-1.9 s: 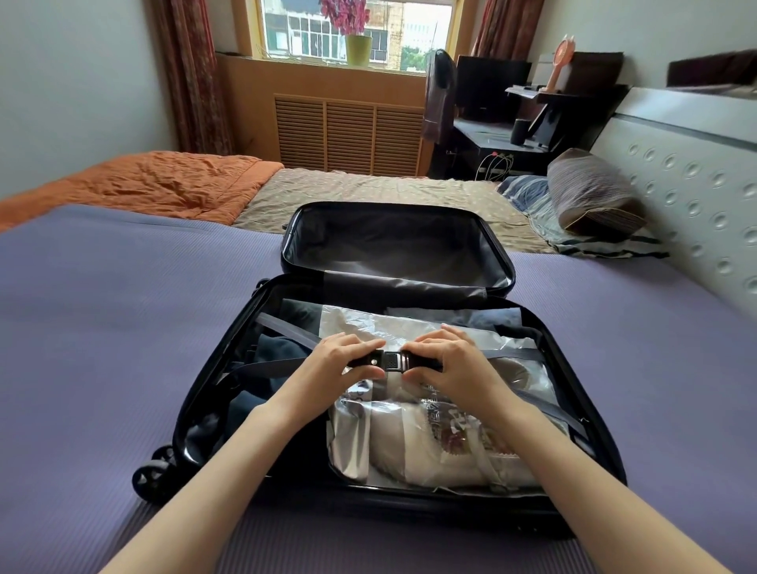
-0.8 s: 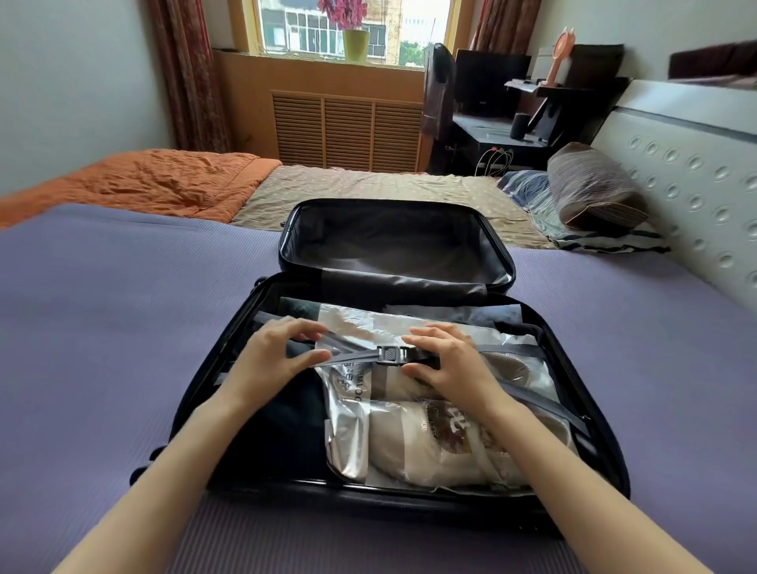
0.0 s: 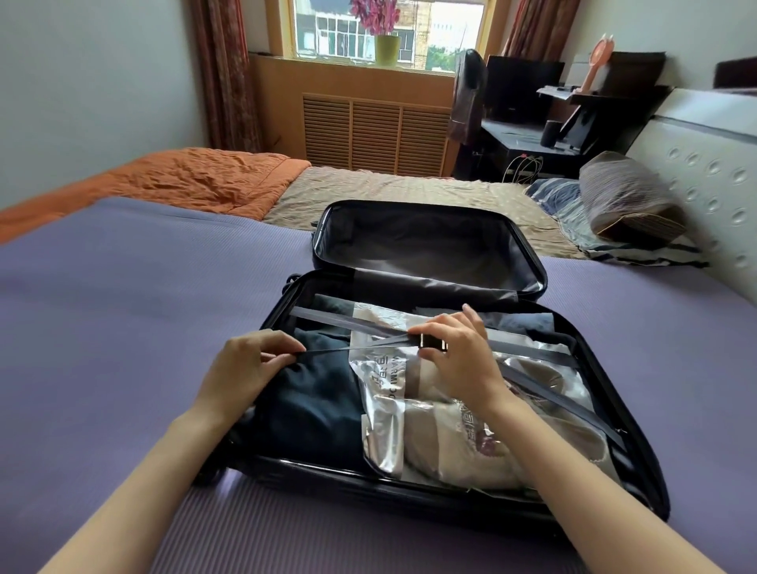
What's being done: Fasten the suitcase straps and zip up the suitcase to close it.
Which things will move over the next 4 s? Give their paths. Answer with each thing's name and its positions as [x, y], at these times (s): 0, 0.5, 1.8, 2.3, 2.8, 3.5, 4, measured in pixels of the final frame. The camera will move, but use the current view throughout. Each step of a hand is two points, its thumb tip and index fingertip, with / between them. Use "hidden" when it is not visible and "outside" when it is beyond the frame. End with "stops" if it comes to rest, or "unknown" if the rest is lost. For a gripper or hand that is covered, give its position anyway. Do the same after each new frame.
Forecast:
black hard-shell suitcase: [435, 367] [435, 367] [435, 367] [435, 367] [447, 302] [483, 261] [526, 240]
left hand: [296, 362]/[307, 356] [300, 368]/[297, 357] [459, 336]/[450, 315] [500, 345]/[490, 331] [495, 308]/[474, 288] [542, 216]/[512, 218] [583, 178]/[549, 183]
right hand: [419, 351]/[410, 329] [411, 354]/[402, 337] [516, 323]/[509, 320] [545, 274]/[552, 293] [536, 302]/[530, 290] [544, 284]/[550, 259] [552, 282]/[566, 251]

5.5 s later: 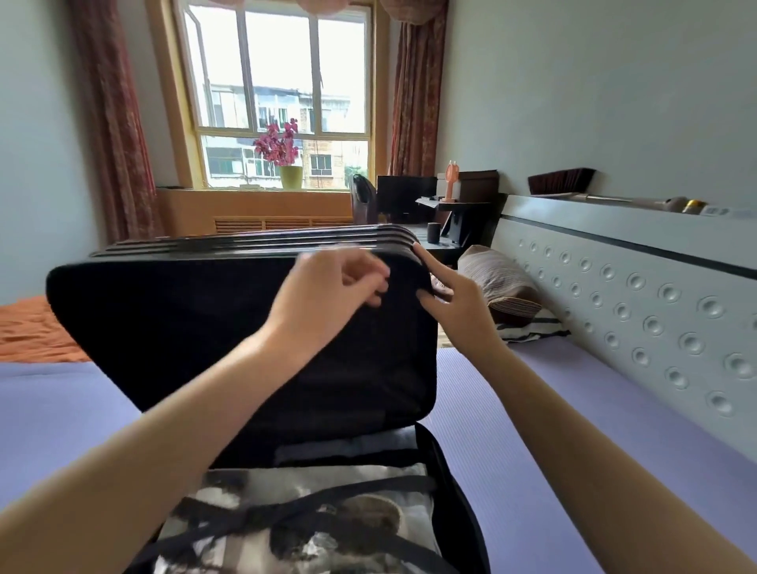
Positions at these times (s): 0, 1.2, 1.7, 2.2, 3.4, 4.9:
black hard-shell suitcase: [272, 396] outside outside outside outside outside
left hand: [381, 276]/[390, 273] [417, 565]/[417, 373] outside/[438, 518] outside/[480, 573] outside/[349, 504] outside/[346, 511]
right hand: [422, 297]/[415, 247] [471, 485]/[435, 468] outside/[469, 573] outside outside/[463, 561] outside/[415, 515]

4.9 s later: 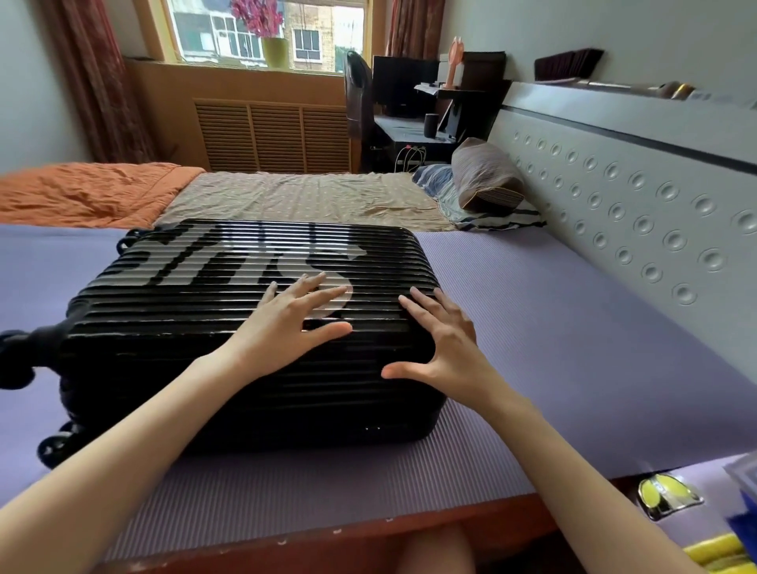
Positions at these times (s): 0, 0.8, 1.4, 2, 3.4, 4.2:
black hard-shell suitcase: [254, 331] [265, 327] [242, 265] [244, 234] [255, 250] [233, 240]
left hand: [354, 324]/[351, 285] [132, 261]/[115, 239] [132, 255]/[134, 248] [131, 211]/[147, 206] [230, 270]/[252, 258] [205, 270]/[204, 261]
right hand: [380, 371]/[398, 290] [138, 253]/[165, 229] [131, 230]/[168, 224] [163, 211]/[193, 218] [216, 205]/[223, 224] [162, 210]/[179, 219]

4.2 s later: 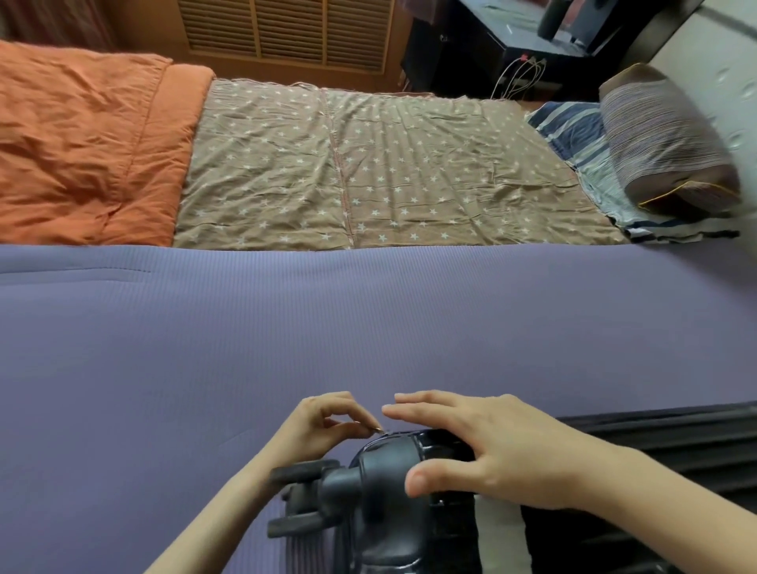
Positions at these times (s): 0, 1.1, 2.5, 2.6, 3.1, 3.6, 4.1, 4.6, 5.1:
black hard-shell suitcase: [532, 497] outside outside outside outside outside outside outside outside
left hand: [372, 430]/[381, 428] [310, 510]/[318, 501] outside outside outside outside outside outside outside
right hand: [403, 486]/[370, 403] [358, 572]/[353, 457] outside/[374, 572] outside unknown

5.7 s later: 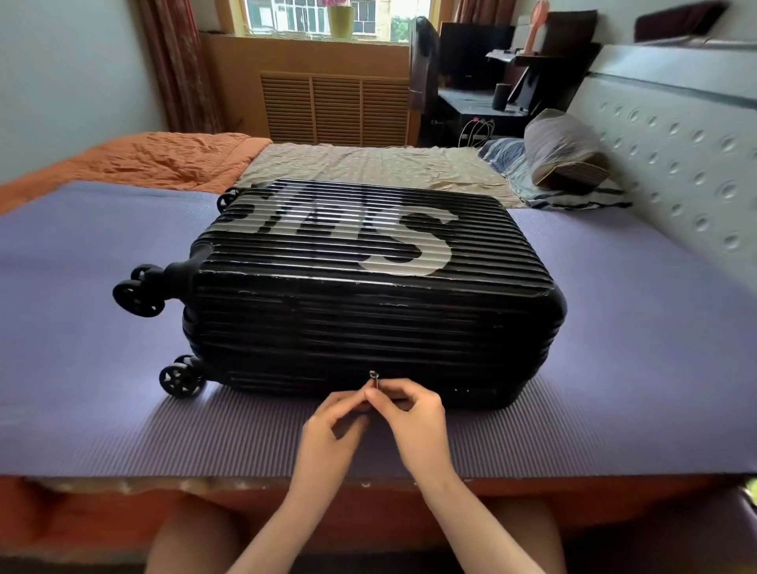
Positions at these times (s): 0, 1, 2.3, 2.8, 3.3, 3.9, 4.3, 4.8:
black hard-shell suitcase: [367, 290] [362, 289] [446, 288] [451, 283] [430, 265] [439, 219] [432, 204] [432, 186]
left hand: [367, 417]/[378, 385] [410, 349]/[435, 263] [580, 334]/[572, 277] [591, 330]/[570, 287] [521, 221]/[514, 198] [510, 199]/[498, 183] [503, 184]/[473, 207] [484, 186]/[469, 205]
right hand: [371, 390]/[368, 382] [514, 397]/[520, 399] [553, 366]/[559, 376] [544, 318]/[546, 326] [530, 295]/[531, 304] [534, 260]/[532, 242] [495, 232]/[474, 214] [467, 242]/[443, 239]

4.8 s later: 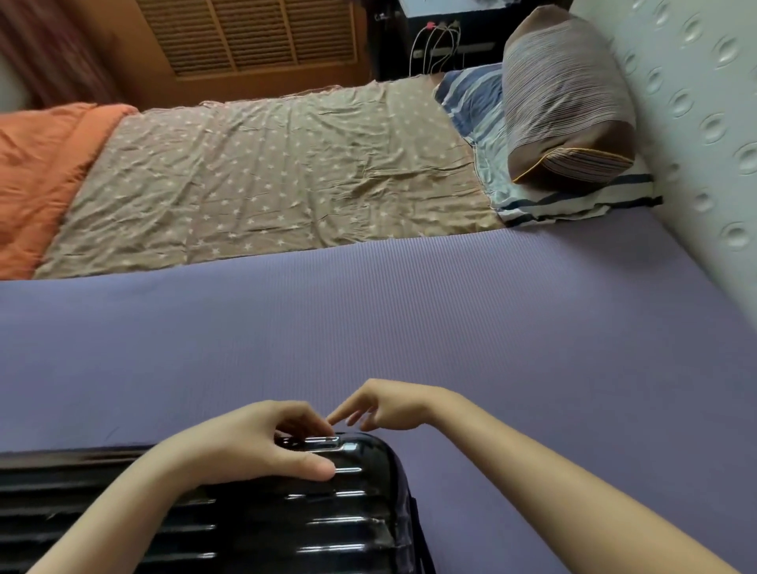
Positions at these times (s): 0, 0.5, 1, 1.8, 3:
black hard-shell suitcase: [213, 509] [223, 500] [231, 510] [244, 558] outside
left hand: [340, 472]/[338, 438] [340, 453]/[337, 435] [347, 463]/[347, 436] [406, 480]/[407, 452] outside/[431, 496]
right hand: [368, 420]/[328, 420] [344, 429]/[332, 430] [389, 422]/[384, 426] [425, 469]/[410, 465] outside

